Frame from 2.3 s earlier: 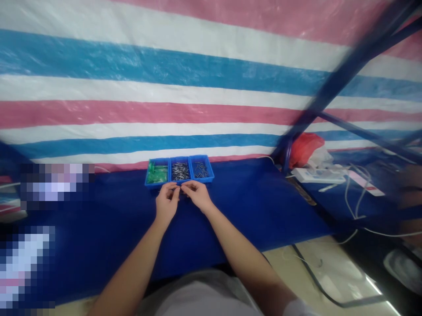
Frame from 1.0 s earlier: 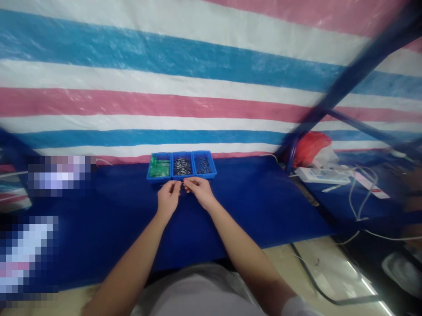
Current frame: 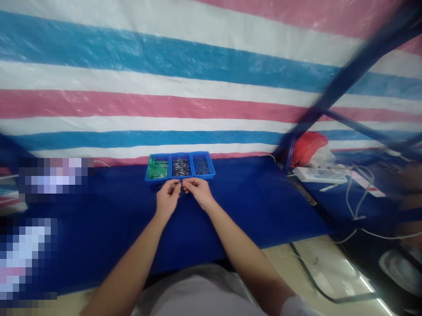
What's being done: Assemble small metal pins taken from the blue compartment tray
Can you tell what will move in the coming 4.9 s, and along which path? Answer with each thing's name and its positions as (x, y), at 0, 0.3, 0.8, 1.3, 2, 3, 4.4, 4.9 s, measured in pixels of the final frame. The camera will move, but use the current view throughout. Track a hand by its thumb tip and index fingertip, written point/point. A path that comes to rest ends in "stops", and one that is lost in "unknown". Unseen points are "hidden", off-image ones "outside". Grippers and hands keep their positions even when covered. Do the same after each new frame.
right hand: (182, 182)/(182, 181) (182, 182)/(182, 181) (183, 181)/(182, 181) (183, 181)/(183, 181) (197, 173)/(196, 170) (186, 190)/(180, 189) (188, 188)/(181, 188) (184, 191)/(182, 192)

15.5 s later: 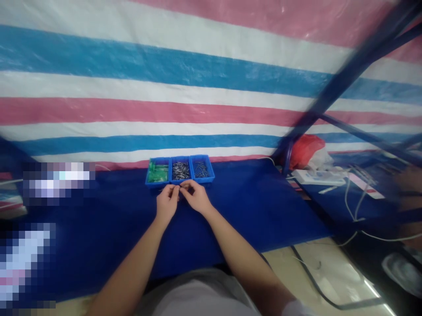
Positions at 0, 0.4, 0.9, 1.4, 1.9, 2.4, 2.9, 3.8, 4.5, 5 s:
right hand: (181, 188)/(180, 186) (182, 187)/(180, 188) (181, 189)/(180, 188) (183, 185)/(183, 184) (182, 185)/(183, 185) (196, 176)/(195, 174) (184, 195)/(181, 193) (188, 191)/(183, 189) (182, 189)/(181, 184) (182, 187)/(183, 182)

